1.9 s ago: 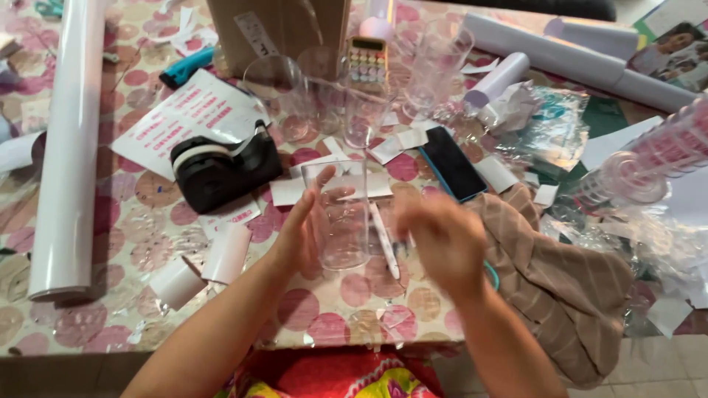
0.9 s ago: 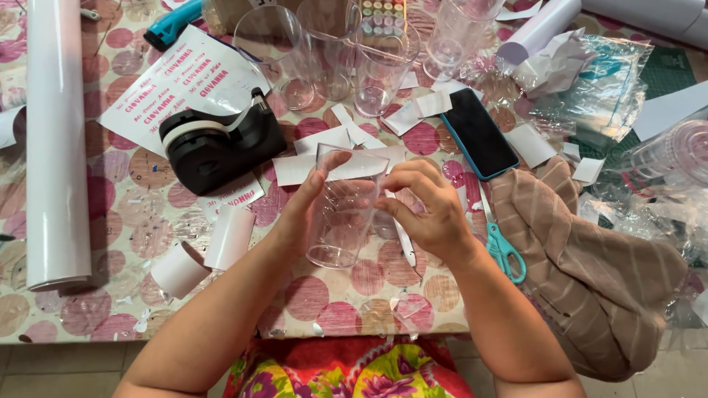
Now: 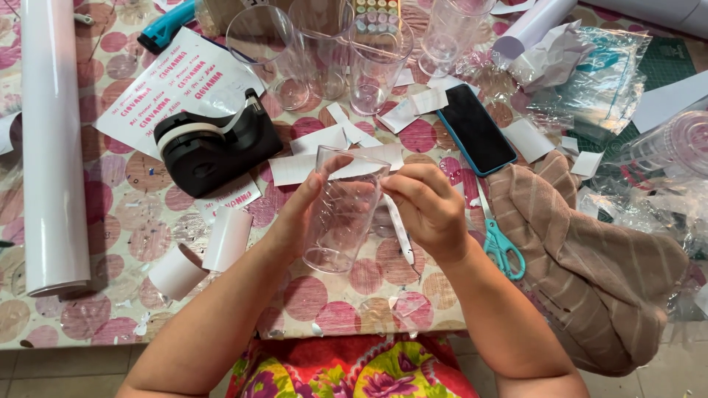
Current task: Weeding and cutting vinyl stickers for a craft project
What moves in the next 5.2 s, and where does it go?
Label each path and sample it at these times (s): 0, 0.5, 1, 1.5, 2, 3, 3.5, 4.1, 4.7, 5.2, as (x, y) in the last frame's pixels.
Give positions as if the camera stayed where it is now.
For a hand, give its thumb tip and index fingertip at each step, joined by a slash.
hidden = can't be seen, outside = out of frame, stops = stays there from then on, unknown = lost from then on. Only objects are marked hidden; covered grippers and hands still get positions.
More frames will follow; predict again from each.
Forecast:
clear plastic cup: (343, 210) (336, 204) (333, 193) (308, 180) (348, 185) (290, 189) (341, 200) (325, 206) (360, 236) (433, 47)
piece of clear transfer tape: (358, 199) (360, 205) (353, 202) (355, 199) (381, 188) (430, 178) outside outside hidden hidden
left hand: (315, 181)/(348, 160) (304, 174)/(335, 150) (301, 164)/(316, 144) (267, 153)/(309, 135) (337, 192)/(322, 150) (244, 158)/(328, 157) (308, 175)/(379, 178) (296, 182)/(353, 177) (353, 259)/(370, 194) (343, 209)/(355, 182)
right hand: (383, 185)/(384, 178) (390, 203)/(389, 206) (364, 218)/(360, 213) (383, 214)/(390, 217) (396, 174)/(402, 185) (439, 163)/(432, 166) outside outside (403, 270)/(400, 216) (467, 69)/(478, 62)

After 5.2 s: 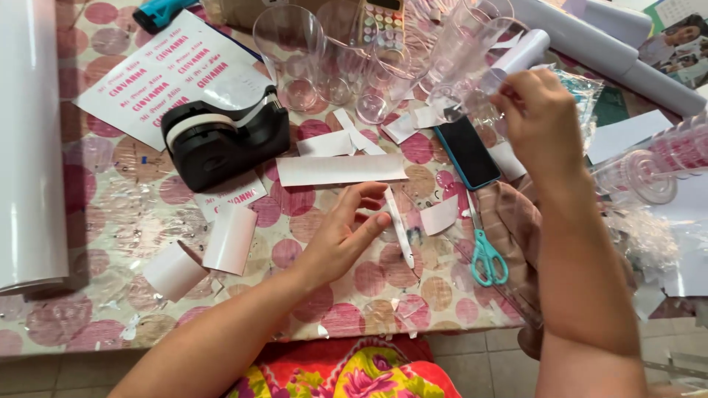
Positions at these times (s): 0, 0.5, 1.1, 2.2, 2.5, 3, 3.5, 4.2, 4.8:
clear plastic cup: (473, 75) (452, 70) (446, 87) stops
long curled white backing paper: (341, 169) (341, 169) (341, 169) (360, 140) (396, 163) (465, 136) (372, 185) (374, 163) (374, 163)
small curled white backing paper: (230, 239) (230, 239) (240, 229) (266, 265) (270, 263) (214, 224) (182, 223) (187, 227) (187, 227)
small curled white backing paper: (175, 271) (175, 271) (175, 271) (156, 261) (144, 274) stops
white sticker sheet with pink lettering: (160, 77) (160, 77) (160, 77) (160, 77) (160, 77) (160, 77) (160, 77) (184, 76) (149, 55)
left hand: (385, 216)/(387, 190) (403, 277)/(406, 263) (271, 254)/(250, 217) (185, 267)/(163, 240) (259, 286)/(244, 247) (240, 284)/(249, 249) (197, 235)/(181, 201) (159, 126)/(117, 56) (101, 112)/(82, 68)
right hand: (492, 97)/(503, 93) (454, 100)/(460, 73) (443, 206)/(452, 168) (367, 162)/(361, 158) (400, 170)/(397, 166) (470, 146)/(470, 139) (380, 177)/(376, 175) (424, 264)/(420, 228) (462, 285)/(464, 253)

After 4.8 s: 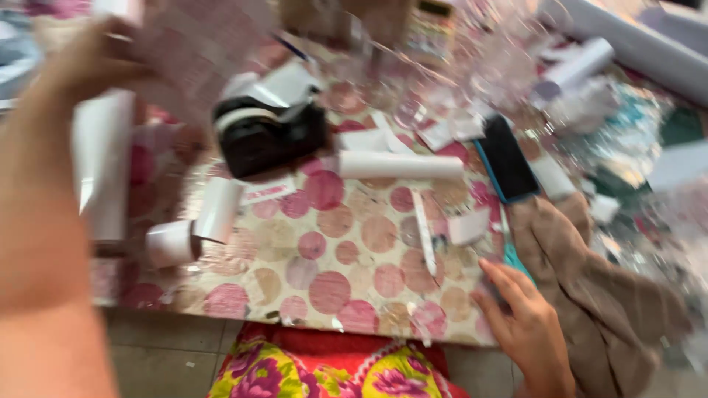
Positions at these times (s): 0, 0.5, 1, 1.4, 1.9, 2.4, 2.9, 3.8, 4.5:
white sticker sheet with pink lettering: (205, 50) (227, 158) (326, 246) (327, 245) (331, 238) (333, 233) (337, 235) (333, 240) (337, 240)
turquoise-handled scissors: (511, 252) (511, 252) (511, 252) (511, 252) (511, 252) (511, 252) (513, 262) (539, 248) (539, 270)
left hand: (158, 98)/(146, 59) (227, 239)/(196, 189) (329, 311)/(312, 255) (316, 295)/(315, 243) (316, 282)/(301, 222) (315, 277)/(302, 216) (319, 275)/(322, 236) (312, 276)/(298, 217) (319, 277)/(321, 246)
right hand: (477, 298)/(483, 265) (523, 292)/(525, 285) (520, 283)/(529, 285) (524, 311)/(537, 299) (501, 297)/(504, 288) (476, 277)/(473, 266) (540, 300)/(541, 296) (556, 267)/(560, 262) (539, 296)/(558, 290)

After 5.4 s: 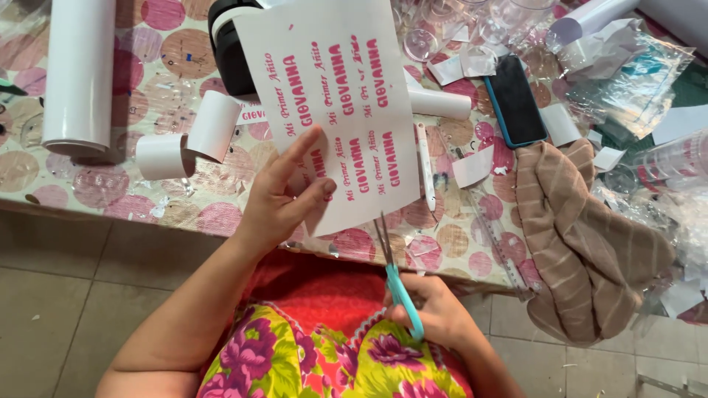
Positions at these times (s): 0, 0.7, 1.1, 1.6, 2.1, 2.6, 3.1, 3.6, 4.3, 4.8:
white sticker sheet with pink lettering: (332, 111) (348, 127) (363, 146) (376, 173) (388, 186) (384, 196) (349, 179) (301, 172) (292, 218) (289, 234)
turquoise-handled scissors: (396, 282) (397, 268) (399, 260) (401, 253) (409, 242) (411, 222) (379, 172) (394, 186) (391, 223) (382, 224)
narrow sticker strip with pink lettering: hidden hidden hidden hidden hidden hidden (394, 170) (349, 165) stops
left hand: (325, 184)/(316, 134) (340, 202)/(328, 144) (346, 217)/(339, 159) (355, 242)/(361, 185) (362, 255)/(371, 201) (359, 263)/(368, 210) (333, 247)/(337, 184) (292, 219)/(306, 169) (280, 237)/(306, 189) (283, 247)/(314, 201)
right hand: (389, 314)/(390, 309) (384, 291)/(396, 300) (384, 284)/(396, 294) (385, 275)/(389, 285) (398, 266)/(388, 273) (388, 245)/(385, 254) (359, 196)/(361, 213) (386, 213)/(399, 215) (397, 259)/(416, 258) (386, 256)/(404, 257)

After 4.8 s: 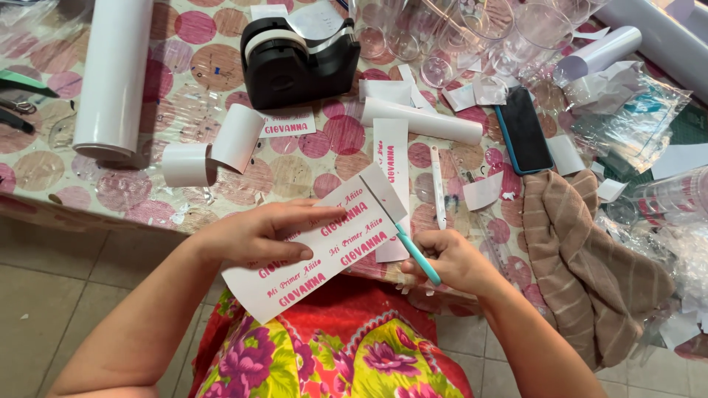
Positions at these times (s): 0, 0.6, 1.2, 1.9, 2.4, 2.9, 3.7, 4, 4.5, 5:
white sticker sheet with pink lettering: (314, 243) (339, 190) (337, 168) (333, 156) (335, 167) (321, 170) (258, 177) (248, 192) stops
turquoise-handled scissors: (405, 238) (426, 210) (474, 196) (401, 229) (401, 224) (393, 220) (493, 215) (512, 218) (514, 224) (514, 224)
narrow sticker strip with pink lettering: (392, 177) (392, 177) (392, 177) (392, 177) (392, 177) (392, 177) (392, 177) (392, 177) (408, 181) (404, 183)
left hand: (307, 256)/(340, 212) (332, 208)/(336, 147) (333, 205)/(329, 175) (333, 189)/(316, 158) (335, 202)/(320, 170) (326, 203)/(311, 169) (265, 206)/(253, 177) (250, 218)/(241, 195) (257, 225)/(245, 203) (259, 226)/(248, 205)
right hand: (401, 269)/(418, 271) (392, 250)/(391, 220) (432, 211)/(453, 193) (387, 255)/(382, 262) (385, 244)/(388, 259) (381, 237)/(379, 252) (489, 245)/(491, 233) (511, 230)/(529, 223) (364, 191)/(413, 142) (363, 192)/(412, 134)

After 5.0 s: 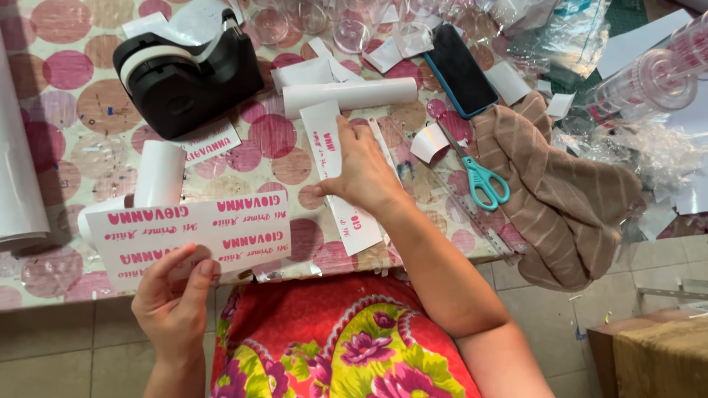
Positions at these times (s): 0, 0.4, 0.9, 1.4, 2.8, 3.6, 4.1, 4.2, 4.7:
white sticker sheet with pink lettering: (190, 239) (188, 246) (192, 246) (199, 241) (328, 189) (322, 190) stops
narrow sticker strip with pink lettering: (338, 179) (348, 176) (344, 169) (511, 98) (496, 90) stops
white weeding pen tool: (383, 149) (383, 149) (383, 149) (383, 149) (439, 155) (374, 160) stops
left hand: (210, 267)/(190, 250) (207, 274)/(188, 257) (212, 276)/(192, 257) (191, 264)/(164, 247) (311, 243)/(323, 219) (315, 233)/(329, 200) (315, 225)/(326, 198) stops
right hand: (308, 195)/(341, 117) (321, 186)/(350, 111) (325, 185)/(332, 106) (488, 106)/(507, 53) (374, 166)/(387, 154) (313, 164)/(325, 161) stops

